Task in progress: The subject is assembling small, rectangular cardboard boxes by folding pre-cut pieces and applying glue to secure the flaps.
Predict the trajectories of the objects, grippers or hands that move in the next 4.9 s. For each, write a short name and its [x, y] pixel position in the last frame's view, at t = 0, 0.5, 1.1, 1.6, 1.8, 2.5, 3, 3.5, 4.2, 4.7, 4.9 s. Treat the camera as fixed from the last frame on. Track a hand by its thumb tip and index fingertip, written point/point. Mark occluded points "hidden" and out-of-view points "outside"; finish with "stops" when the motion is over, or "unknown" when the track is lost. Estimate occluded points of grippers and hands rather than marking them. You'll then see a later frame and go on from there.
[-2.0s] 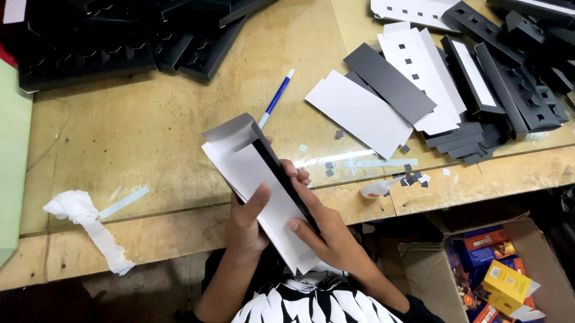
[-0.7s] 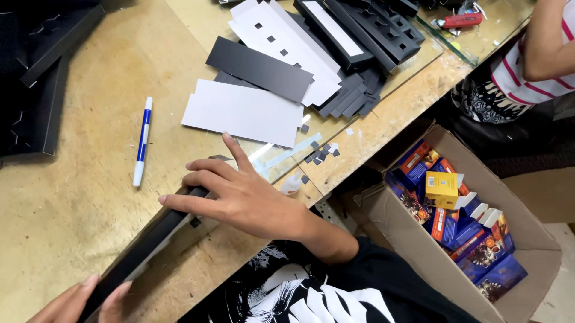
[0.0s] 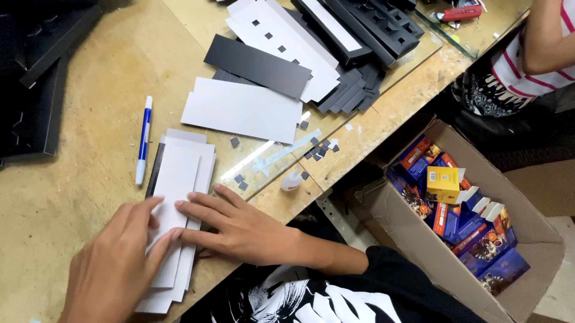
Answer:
black and white folded cardboard box: [176, 220] [171, 208] [184, 195] [192, 202] [144, 166] [91, 233] [85, 266] [88, 266] [100, 272] [100, 256] [105, 258]
small translucent glue bottle: [291, 181] [291, 181] [291, 181] [291, 181] [286, 180] [278, 179] [277, 178] [270, 231] [248, 230] [271, 232] [280, 229]
left hand: [176, 236]/[160, 203] [165, 205]/[164, 157] [175, 203]/[187, 165] [194, 204]/[203, 173] [147, 188]/[120, 154] [72, 247]/[57, 206] [33, 277]/[20, 241] [71, 268]/[37, 249] [61, 293]/[73, 250] [34, 276]/[61, 238] [37, 274]/[68, 241]
right hand: [198, 249]/[179, 230] [202, 239]/[182, 227] [313, 194]/[313, 136] [285, 202]/[280, 155] [271, 193]/[266, 174] [266, 189]/[261, 174] [266, 186]/[260, 174] [257, 250]/[249, 226] [232, 252]/[227, 227] [259, 249]/[253, 227] [271, 249]/[264, 221]

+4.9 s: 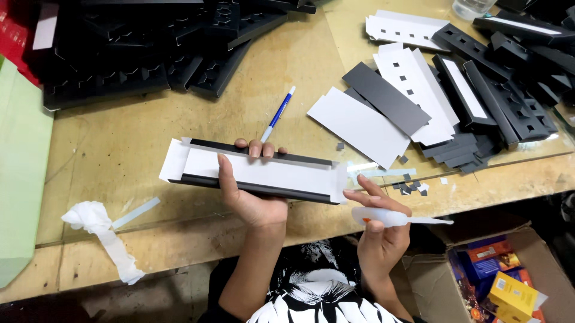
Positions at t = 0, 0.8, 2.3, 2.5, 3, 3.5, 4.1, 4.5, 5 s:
small translucent glue bottle: [382, 217] [381, 201] [332, 172] [305, 166] [284, 167] [287, 165] [290, 165] [297, 167] [294, 165]
left hand: [222, 157]/[240, 149] [207, 163]/[237, 155] [223, 161]/[251, 151] [222, 166]/[254, 151] stops
right hand: [377, 224]/[372, 205] [385, 215]/[395, 196] [321, 155]/[325, 154] [291, 154]/[299, 152] [269, 152]/[275, 153] [273, 149]/[279, 149] [276, 150]/[280, 149] [284, 154]/[289, 150] [281, 153]/[286, 150]

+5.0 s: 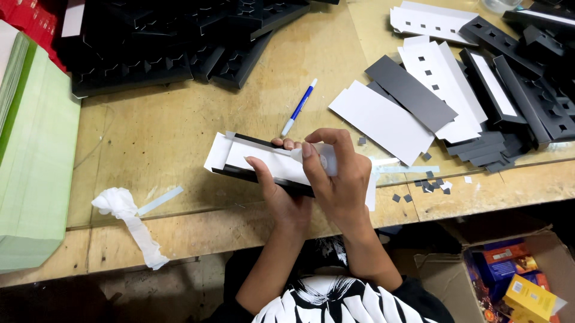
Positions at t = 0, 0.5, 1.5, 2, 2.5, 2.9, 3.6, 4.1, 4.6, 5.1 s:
black and white folded cardboard box: [287, 169] [285, 171] [279, 174] [281, 175] [282, 176] [280, 177] [274, 173] [281, 167] [299, 176] [299, 176]
small translucent glue bottle: [322, 159] [366, 171] [471, 158] [483, 157] [485, 158] [484, 158] [483, 159] [484, 161] [519, 173] [516, 171]
left hand: [245, 159]/[279, 143] [240, 162]/[274, 145] [261, 176]/[276, 153] [264, 176]/[277, 153] [267, 176]/[277, 154] [268, 177]/[278, 155] [261, 167]/[269, 150] [230, 158]/[263, 145] [236, 149]/[275, 144] [236, 150]/[276, 144]
right hand: [308, 147]/[312, 144] [353, 157]/[358, 155] [493, 146]/[482, 152] [510, 150]/[495, 152] [515, 154]/[500, 152] [514, 155]/[499, 153] [511, 154]/[496, 154] [513, 157]/[499, 156] [548, 177]/[532, 169] [546, 174]/[529, 167]

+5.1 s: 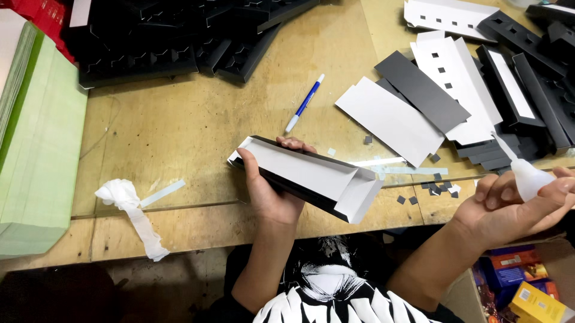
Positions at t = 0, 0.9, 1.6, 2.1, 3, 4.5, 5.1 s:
black and white folded cardboard box: [301, 177] [309, 181] [316, 185] [315, 186] [315, 187] [331, 195] [344, 204]
small translucent glue bottle: [532, 180] [528, 178] [525, 179] [523, 177] [522, 177] [523, 177] [415, 155]
left hand: [237, 148]/[278, 143] [246, 146]/[285, 144] [253, 144]/[290, 146] [253, 144]/[291, 147] [253, 145]/[291, 147] [268, 147]/[308, 153] [291, 147]/[329, 158]
right hand: [565, 186]/[547, 177] [558, 185]/[540, 177] [557, 185]/[539, 176] [554, 183]/[536, 175] [554, 182]/[537, 174] [555, 181]/[538, 172] [406, 151]/[414, 140]

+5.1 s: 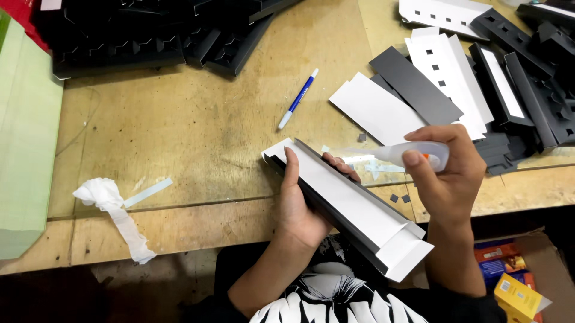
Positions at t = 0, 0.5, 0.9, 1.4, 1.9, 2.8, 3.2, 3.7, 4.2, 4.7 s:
black and white folded cardboard box: [341, 205] [340, 204] [339, 205] [339, 204] [339, 205] [345, 192] [339, 185] [307, 178] [292, 176] [290, 176]
small translucent glue bottle: [415, 155] [378, 162] [363, 173] [371, 169] [477, 175] [457, 193] [457, 196] [441, 188] [444, 199] [441, 195]
left hand: [287, 146]/[326, 157] [288, 147]/[324, 158] [287, 148]/[325, 161] [287, 146]/[324, 159] [287, 148]/[324, 159] [286, 131]/[326, 140] [279, 130]/[320, 138] [276, 145]/[292, 144] [270, 150]/[279, 147] [270, 152]/[278, 148]
right hand: [407, 152]/[414, 140] [354, 161]/[361, 148] [339, 171]/[351, 160] [347, 167]/[359, 155] [490, 166]/[485, 161] [474, 185]/[462, 188] [477, 189]/[467, 192] [434, 196]/[452, 170] [427, 196]/[442, 190] [421, 197]/[460, 171]

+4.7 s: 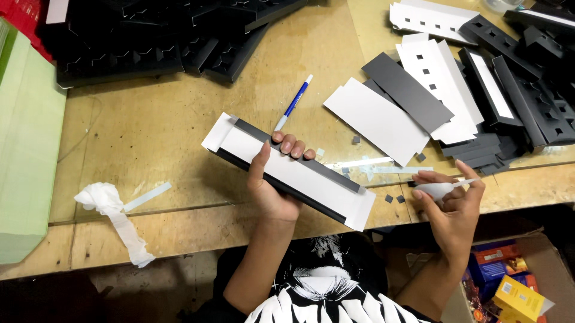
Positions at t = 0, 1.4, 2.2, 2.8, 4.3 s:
black and white folded cardboard box: [287, 171] [285, 169] [284, 168] [289, 169] [308, 185]
left hand: [268, 147]/[275, 144] [272, 150]/[276, 145] [267, 146]/[273, 141] [268, 143]/[274, 139] [270, 140]/[313, 134]
right hand: [417, 192]/[454, 165] [359, 198]/[355, 173] [348, 181]/[325, 173] [355, 182]/[355, 183] [349, 218]/[352, 192]

